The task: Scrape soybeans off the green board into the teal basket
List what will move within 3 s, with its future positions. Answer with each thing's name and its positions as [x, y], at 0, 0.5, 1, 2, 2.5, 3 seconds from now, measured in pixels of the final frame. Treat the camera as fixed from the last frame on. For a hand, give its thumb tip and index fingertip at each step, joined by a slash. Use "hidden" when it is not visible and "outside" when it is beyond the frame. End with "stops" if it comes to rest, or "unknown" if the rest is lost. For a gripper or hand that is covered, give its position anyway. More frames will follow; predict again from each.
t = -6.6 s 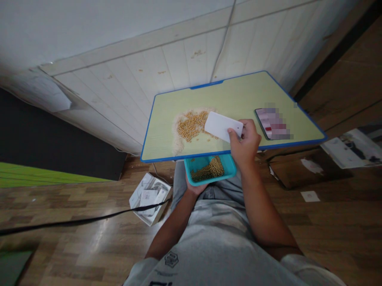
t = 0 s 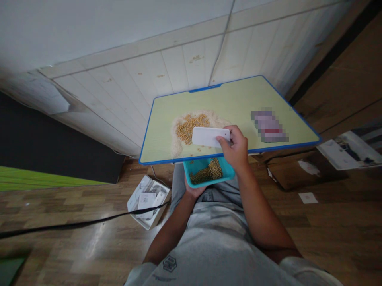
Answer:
white phone-shaped scraper: [211, 137] [209, 137] [204, 143] [216, 135] [217, 135] [226, 131]
right hand: [217, 137]/[221, 135] [215, 137]/[218, 135] [209, 142]/[213, 140] [221, 136]/[228, 134] [222, 136]/[226, 133] [232, 133]/[238, 131]

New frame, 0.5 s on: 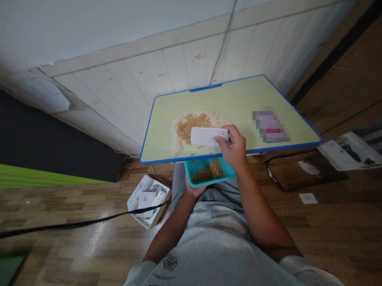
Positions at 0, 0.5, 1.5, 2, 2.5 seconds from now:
white phone-shaped scraper: [209, 137] [204, 143] [216, 135] [217, 135] [226, 131]
right hand: [215, 137]/[218, 135] [210, 142]/[213, 140] [222, 136]/[228, 134] [222, 136]/[226, 133] [232, 133]/[238, 131]

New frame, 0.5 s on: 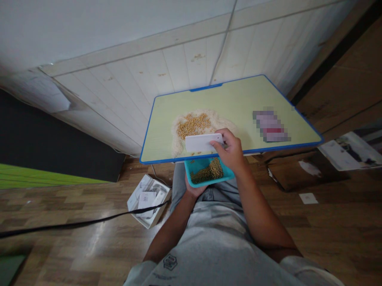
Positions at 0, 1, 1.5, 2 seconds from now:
white phone-shaped scraper: [204, 143] [216, 135] [217, 135] [226, 131]
right hand: [210, 142]/[213, 140] [222, 136]/[228, 134] [222, 136]/[226, 133] [232, 133]/[238, 131]

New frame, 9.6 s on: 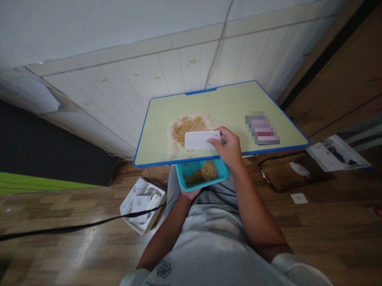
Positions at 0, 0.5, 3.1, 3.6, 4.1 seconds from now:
white phone-shaped scraper: [202, 141] [201, 147] [226, 128] [223, 134] [222, 136]
right hand: [208, 140]/[211, 138] [206, 146]/[210, 143] [229, 135]/[232, 121] [227, 138]/[225, 125] [227, 139]/[226, 126]

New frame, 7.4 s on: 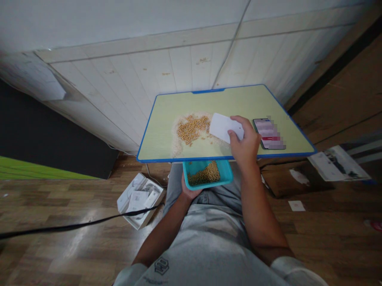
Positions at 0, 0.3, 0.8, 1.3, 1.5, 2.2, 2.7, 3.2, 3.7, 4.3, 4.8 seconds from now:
white phone-shaped scraper: [227, 129] [226, 130] [228, 130] [226, 132] [225, 133] [227, 134] [227, 137] [226, 140] [226, 140] [222, 143] [222, 145]
right hand: [230, 133]/[230, 119] [229, 134]/[229, 121] [229, 134]/[229, 121] [230, 137]/[228, 123] [230, 137]/[229, 124] [231, 138]/[231, 125] [232, 140]/[232, 128] [232, 142]/[232, 130] [231, 141]/[231, 130] [226, 143]/[226, 134] [226, 145]/[226, 135]

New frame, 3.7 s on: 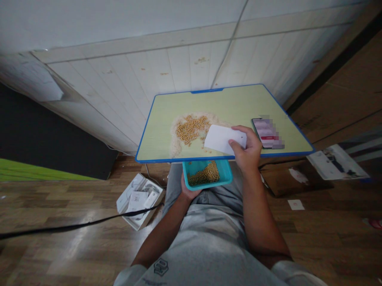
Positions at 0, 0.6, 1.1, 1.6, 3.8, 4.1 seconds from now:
white phone-shaped scraper: [225, 141] [221, 144] [221, 145] [222, 146] [212, 137] [212, 137]
right hand: [229, 142]/[230, 130] [225, 144]/[225, 134] [224, 145]/[225, 136] [225, 146]/[225, 137] [216, 138]/[214, 128] [216, 139]/[214, 129]

